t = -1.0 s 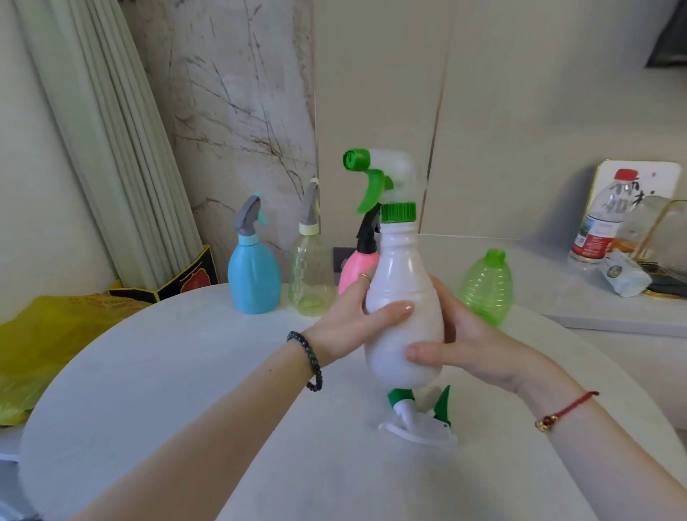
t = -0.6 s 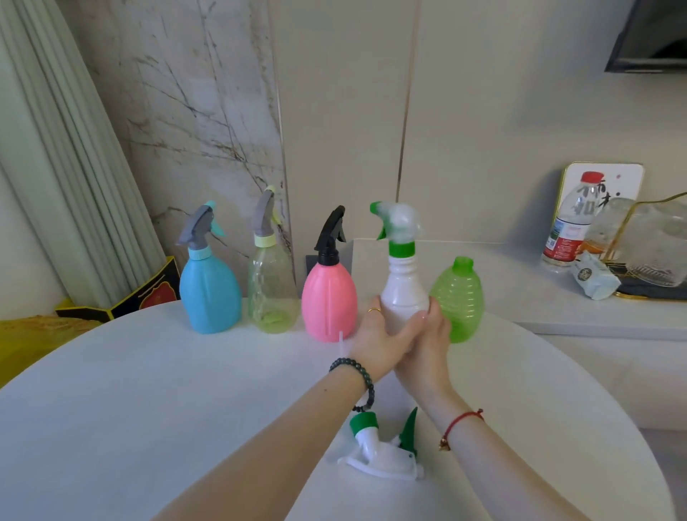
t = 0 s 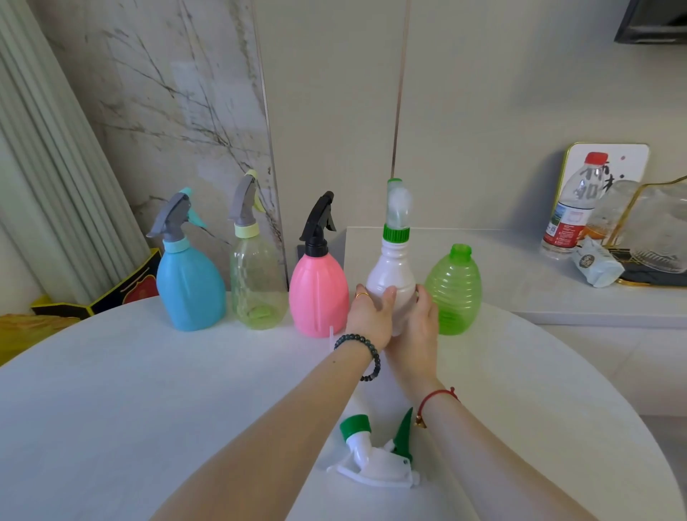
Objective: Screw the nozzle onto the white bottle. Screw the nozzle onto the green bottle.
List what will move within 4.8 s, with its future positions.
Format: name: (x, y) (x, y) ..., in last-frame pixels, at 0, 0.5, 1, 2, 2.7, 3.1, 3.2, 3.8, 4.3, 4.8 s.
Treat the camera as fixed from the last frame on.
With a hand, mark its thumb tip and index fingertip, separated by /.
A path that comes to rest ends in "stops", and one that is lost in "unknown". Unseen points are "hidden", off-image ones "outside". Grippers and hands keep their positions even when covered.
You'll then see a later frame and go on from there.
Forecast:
green ribbed bottle: (454, 291) (452, 292) (365, 318) (252, 390) (247, 393) (237, 397) (235, 397) (242, 392) stops
white spray nozzle with dark green trigger: (378, 459) (378, 459) (378, 459) (340, 391) (245, 275) (208, 308) (210, 313) (207, 316) (215, 305) (224, 306)
left hand: (389, 284)/(366, 283) (380, 301)/(376, 326) (332, 361)/(308, 292) (268, 421)/(237, 355) (269, 424)/(239, 353) (268, 427)/(236, 350) (267, 427)/(235, 350) (268, 421)/(235, 349) stops
right hand: (377, 314)/(408, 285) (447, 262)/(460, 242) (358, 276)/(380, 247) (341, 386)/(330, 386) (235, 296)/(230, 288) (197, 332)/(222, 323) (195, 340)/(225, 329) (216, 338)/(218, 324) (217, 335)/(223, 325) (224, 343)/(241, 334)

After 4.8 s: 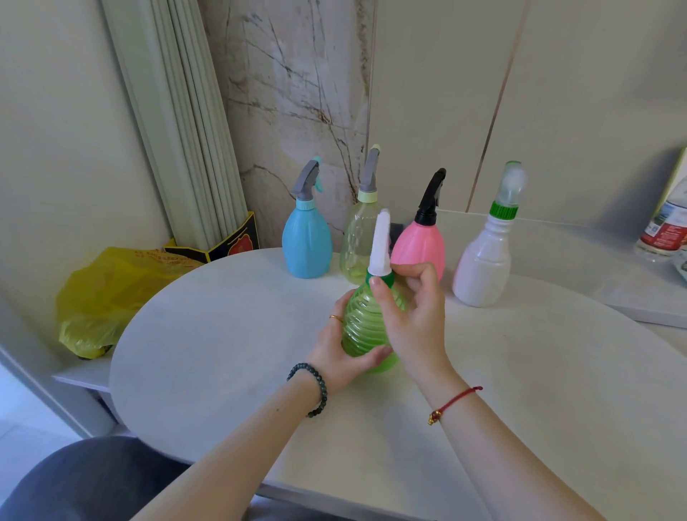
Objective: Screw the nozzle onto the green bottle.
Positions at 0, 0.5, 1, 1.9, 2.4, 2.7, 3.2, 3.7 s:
green ribbed bottle: (369, 324) (365, 325) (366, 325) (374, 326) (371, 326) (371, 326) (374, 327) (548, 306)
white spray nozzle with dark green trigger: (380, 248) (388, 249) (388, 250) (390, 251) (388, 249) (389, 249) (395, 250) (585, 235)
left hand: (395, 349)/(364, 289) (391, 354)/(365, 290) (392, 352)/(367, 290) (391, 350)/(362, 292) (395, 350)/(364, 291) (395, 351)/(363, 292) (398, 352)/(366, 293) (558, 337)/(517, 281)
right hand: (371, 279)/(391, 271) (363, 276)/(382, 270) (367, 279)/(376, 266) (373, 275)/(374, 273) (364, 276)/(367, 266) (365, 278)/(362, 266) (361, 290)/(375, 269) (528, 304)/(561, 273)

